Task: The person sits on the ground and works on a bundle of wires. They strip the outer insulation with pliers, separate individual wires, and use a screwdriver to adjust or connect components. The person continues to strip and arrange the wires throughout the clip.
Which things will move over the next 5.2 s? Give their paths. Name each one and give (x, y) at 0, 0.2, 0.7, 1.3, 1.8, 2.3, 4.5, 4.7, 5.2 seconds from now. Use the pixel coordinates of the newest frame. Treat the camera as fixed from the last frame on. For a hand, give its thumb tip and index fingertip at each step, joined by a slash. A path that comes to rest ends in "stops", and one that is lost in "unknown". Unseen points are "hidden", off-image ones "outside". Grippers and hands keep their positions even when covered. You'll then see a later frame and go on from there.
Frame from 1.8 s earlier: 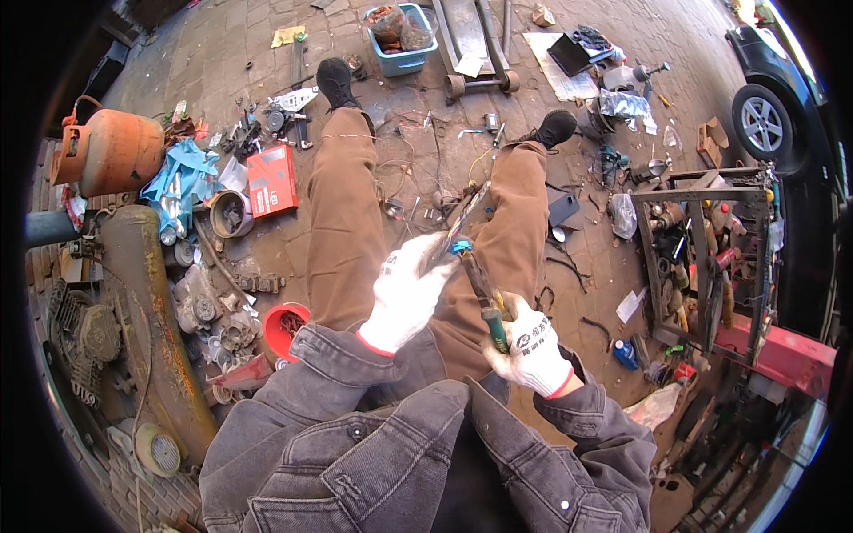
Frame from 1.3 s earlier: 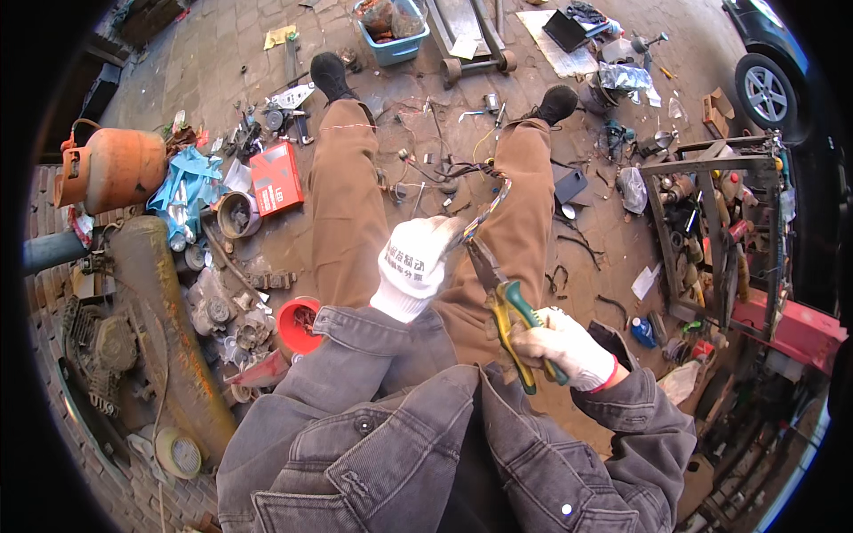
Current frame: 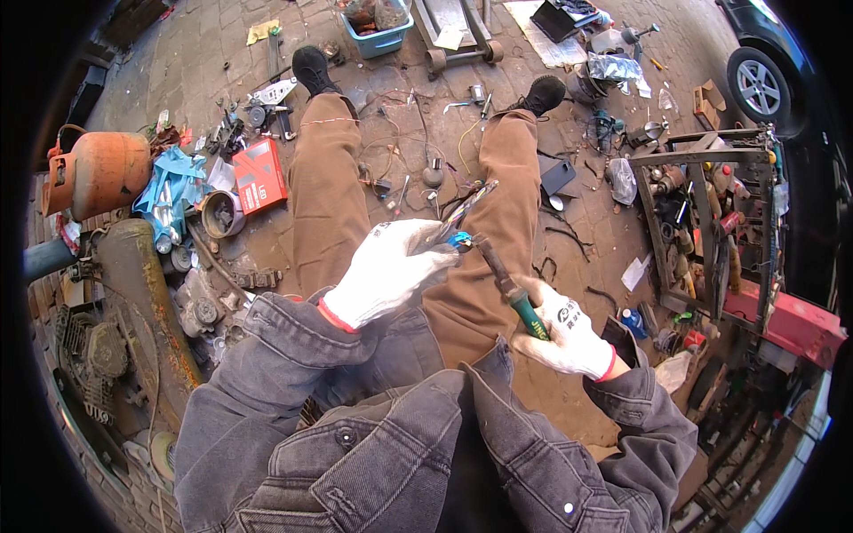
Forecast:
pliers with green and yellow handles: (513, 293) (513, 295) (499, 308) (506, 308) (505, 328) (518, 334) (496, 176) (465, 72) (411, 17)
wire bundle with blue connector: (448, 228) (447, 222) (455, 227) (458, 228) (458, 226) (429, 205) (380, 162) (384, 156) (369, 142)
left hand: (446, 251)/(445, 236) (440, 251)/(441, 230) (436, 256)/(442, 226) (449, 260)/(449, 231) (411, 232)/(426, 202) (415, 224)/(423, 220) (401, 171)/(412, 166) (405, 163)/(413, 162) (386, 148)/(396, 153)
right hand: (514, 339)/(512, 296) (517, 357)/(510, 305) (519, 367)/(510, 349) (496, 367)/(499, 326) (513, 393)/(496, 376) (513, 399)/(512, 367) (489, 238)/(485, 204) (458, 109)/(455, 92) (404, 30)/(403, 34)

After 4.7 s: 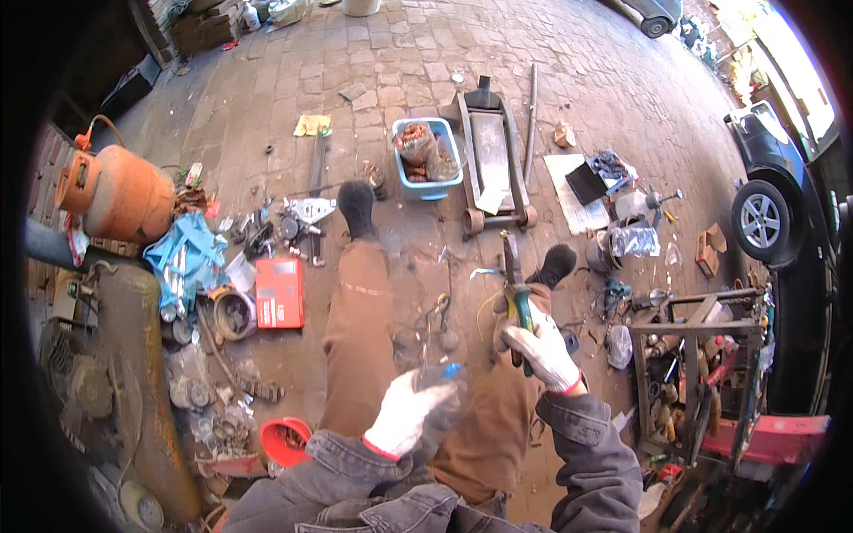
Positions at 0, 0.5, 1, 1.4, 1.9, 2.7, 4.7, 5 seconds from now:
pliers with green and yellow handles: (516, 290) (465, 178) (521, 277) (517, 456) (503, 470) (512, 470) (510, 456) (508, 458)
wire bundle with blue connector: (429, 370) (411, 336) (413, 348) (434, 402) (461, 422) (467, 433) (452, 424) (459, 421)
left hand: (449, 386)/(454, 380) (428, 353)/(433, 351) (436, 372)/(438, 355) (463, 426)/(463, 403) (474, 445)/(475, 424) (461, 459)/(471, 431) (469, 439)/(473, 421) (476, 444)/(478, 427)
right hand: (502, 332)/(501, 307) (455, 193)/(453, 196) (515, 313)/(509, 294) (503, 497)/(510, 468) (493, 501)/(500, 489) (500, 514)/(497, 488) (501, 491)/(503, 477) (498, 489)/(503, 475)

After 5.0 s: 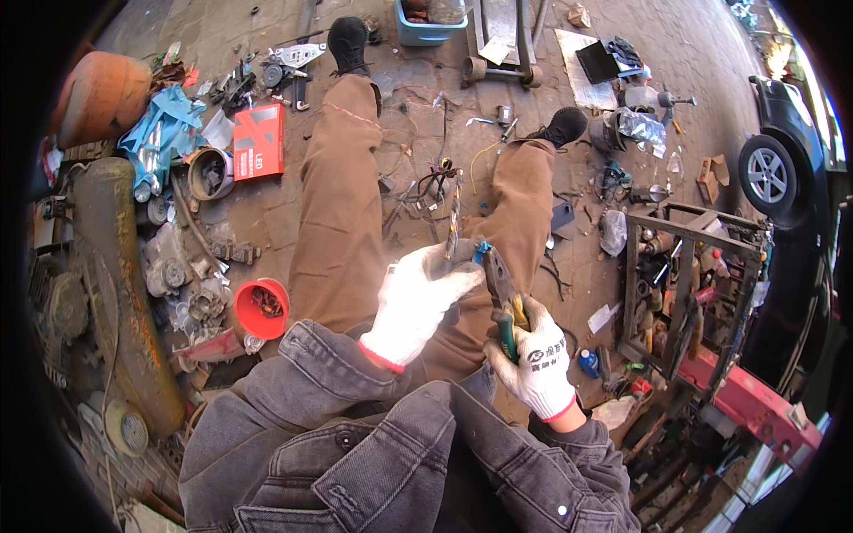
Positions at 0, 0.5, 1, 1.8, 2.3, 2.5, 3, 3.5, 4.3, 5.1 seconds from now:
pliers with green and yellow handles: (505, 306) (504, 305) (502, 324) (494, 311) (494, 306) (493, 306) (487, 309) (494, 315) (490, 304) (490, 302)
left hand: (474, 273)/(474, 255) (474, 275)/(473, 260) (470, 278)/(475, 265) (466, 269)/(467, 256) (472, 271)/(465, 254) (474, 273)/(466, 256) (469, 270)/(470, 257) (458, 261)/(463, 251) (468, 279)/(454, 250) (479, 276)/(450, 252)
right hand: (492, 347)/(498, 327) (493, 342)/(501, 324) (491, 374)/(496, 359) (483, 349)/(495, 335) (481, 345)/(489, 311) (481, 342)/(489, 309) (474, 350)/(483, 331) (477, 358)/(486, 338) (477, 337)/(486, 314) (481, 334)/(488, 312)

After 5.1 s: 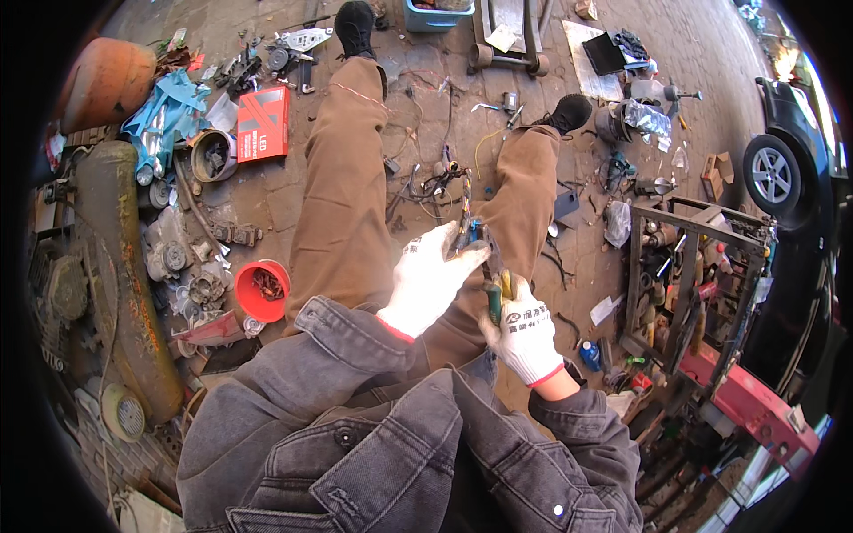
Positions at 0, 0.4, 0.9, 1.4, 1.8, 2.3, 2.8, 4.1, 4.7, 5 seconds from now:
pliers with green and yellow handles: (494, 282) (496, 281) (491, 262) (486, 274) (492, 278) (482, 273) (482, 277) stops
wire bundle with blue connector: (465, 227) (463, 231) (444, 216) (449, 220) (453, 223) (444, 221) (436, 216) (435, 220) stops
left hand: (484, 254)/(455, 230) (479, 255)/(448, 233) (467, 235)/(463, 239) (463, 244)/(459, 240) (465, 245)/(465, 237) (457, 240)/(456, 236) (451, 237)/(454, 234) (454, 245)/(452, 243) stops
right hand: (485, 315)/(492, 292) (488, 315)/(498, 292) (501, 296)/(523, 264) (479, 307)/(508, 266) (486, 316)/(502, 273) (479, 303)/(493, 276) (473, 315)/(475, 283) (478, 317)/(485, 284) (474, 322)/(482, 282) (478, 320)/(487, 297)

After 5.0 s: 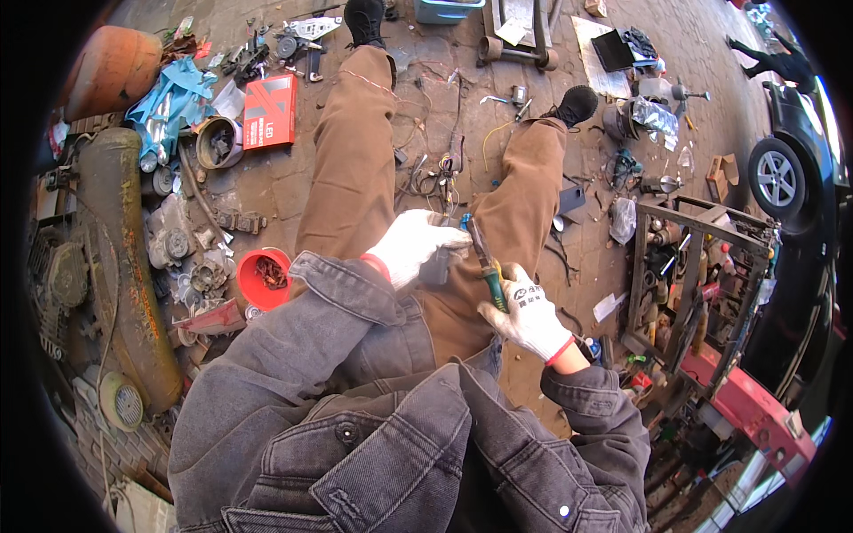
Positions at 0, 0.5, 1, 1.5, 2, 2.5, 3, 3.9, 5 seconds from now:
pliers with green and yellow handles: (490, 270) (488, 275) (516, 297) (553, 247) (549, 233) (550, 237) (570, 241) (569, 249) (490, 294)
wire bundle with blue connector: (448, 211) (445, 215) (443, 224) (464, 256) (463, 265) (460, 256) (488, 267) (476, 250) (437, 222)
left hand: (464, 236)/(461, 236) (464, 237)/(468, 231) (462, 245)/(469, 236) (475, 287)/(481, 257) (481, 295)/(489, 272) (477, 284)/(464, 258) (504, 296)/(498, 272) (483, 282)/(486, 255) (443, 235)/(441, 215)
right hand: (485, 311)/(494, 287) (478, 311)/(487, 295) (480, 333)/(488, 314) (499, 285)/(502, 261) (507, 271)/(495, 267) (493, 281)/(506, 251) (518, 263)/(511, 253) (517, 284)/(522, 247) (472, 337)/(477, 324)

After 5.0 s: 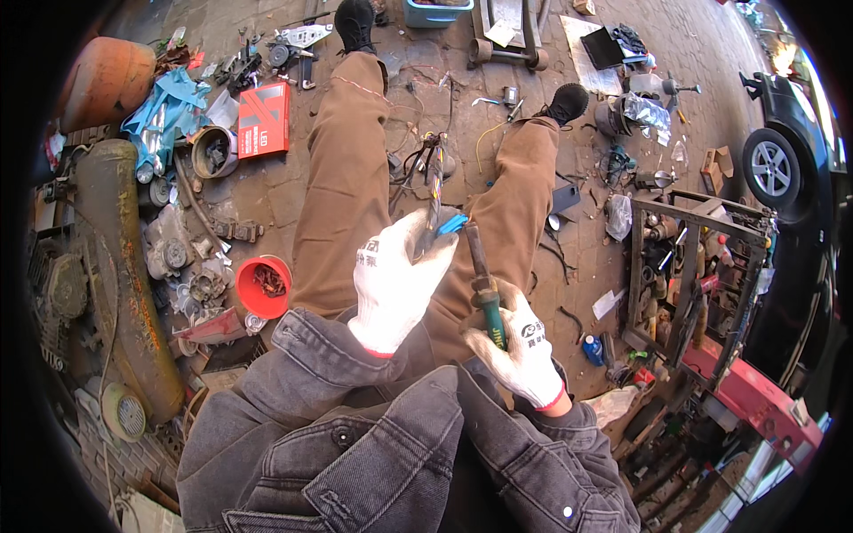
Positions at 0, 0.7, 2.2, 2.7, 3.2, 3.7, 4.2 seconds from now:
pliers with green and yellow handles: (486, 293) (483, 315) (477, 293) (487, 289) (493, 289) (493, 291) (491, 319)
wire bundle with blue connector: (432, 223) (403, 202) (447, 212) (452, 206) (459, 207) (459, 210) (480, 239)
left hand: (438, 235)/(435, 216) (416, 217)/(416, 204) (460, 228)/(454, 216) (463, 225)/(465, 211) (451, 228)/(453, 207) (464, 231)/(460, 206) (471, 264)/(471, 241)

